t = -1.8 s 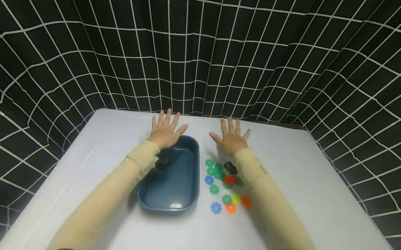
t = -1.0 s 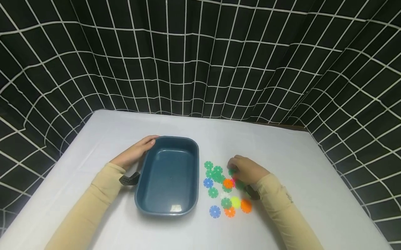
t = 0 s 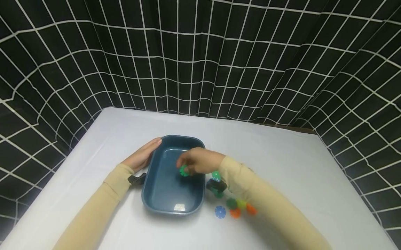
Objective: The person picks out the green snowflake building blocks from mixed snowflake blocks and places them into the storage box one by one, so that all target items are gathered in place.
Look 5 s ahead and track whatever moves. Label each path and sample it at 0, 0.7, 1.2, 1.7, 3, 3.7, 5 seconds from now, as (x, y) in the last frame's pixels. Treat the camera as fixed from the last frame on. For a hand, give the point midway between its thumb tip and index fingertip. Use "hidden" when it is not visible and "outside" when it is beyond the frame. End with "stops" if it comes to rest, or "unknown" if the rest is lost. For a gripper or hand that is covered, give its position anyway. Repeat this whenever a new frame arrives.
green snowflake block: (184, 171) (160, 193) (158, 195) stops
green snowflake block: (214, 165) (214, 165) (214, 165) (214, 165) (213, 162) (170, 167) (159, 184)
right hand: (185, 171) (162, 190) (158, 186) (212, 158) (215, 160) (174, 166) (179, 161)

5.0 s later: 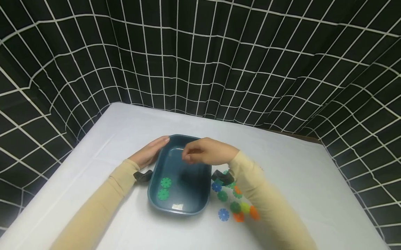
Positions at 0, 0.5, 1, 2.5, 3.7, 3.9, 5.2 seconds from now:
green snowflake block: (229, 173) (229, 173) (228, 173) (209, 149) (168, 171) stops
green snowflake block: (227, 181) (227, 181) (227, 181) (227, 181) hidden hidden (221, 175)
right hand: (189, 161) (225, 171) (227, 177) (211, 147) (168, 167) (170, 164) (224, 178)

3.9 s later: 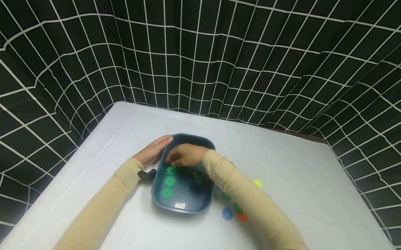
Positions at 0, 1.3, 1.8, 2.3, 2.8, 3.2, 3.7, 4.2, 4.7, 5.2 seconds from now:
green snowflake block: hidden (224, 174) (228, 161) (201, 146) (175, 159) stops
right hand: (174, 163) (228, 177) (229, 165) (202, 145) (178, 157) (175, 157) (175, 150) (210, 150) (228, 170) (226, 176)

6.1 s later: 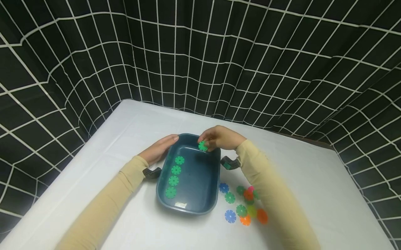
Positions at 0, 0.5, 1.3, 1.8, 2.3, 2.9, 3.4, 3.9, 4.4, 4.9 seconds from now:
green snowflake block: (203, 146) (182, 150) stops
green snowflake block: (241, 190) (241, 190) (241, 190) (241, 190) (240, 188) (235, 185) (211, 167) (180, 186) (176, 193) (177, 196)
right hand: (206, 144) (186, 149) (194, 144) (242, 180) (244, 189) (240, 184) (211, 168) (184, 188) (178, 194) (175, 192)

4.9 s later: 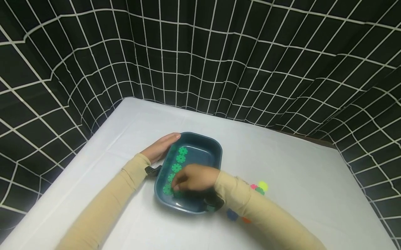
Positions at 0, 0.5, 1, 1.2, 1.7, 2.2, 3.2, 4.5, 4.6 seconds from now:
green snowflake block: (259, 190) (259, 190) (259, 190) (259, 190) (259, 191) (259, 191) (223, 162) (183, 182) (183, 182)
right hand: (177, 191) (191, 155) (193, 153) (214, 151) (254, 190) (260, 194) (225, 162) (183, 176) (185, 173)

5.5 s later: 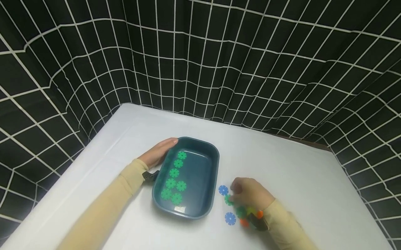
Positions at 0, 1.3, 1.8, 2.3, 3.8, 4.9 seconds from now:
green snowflake block: (229, 200) (229, 173) (194, 166) (184, 176) stops
green snowflake block: (241, 212) (241, 212) (241, 212) (241, 212) (239, 209) (242, 188)
right hand: (235, 196) (232, 173) (196, 163) (186, 172) (238, 211) (238, 188)

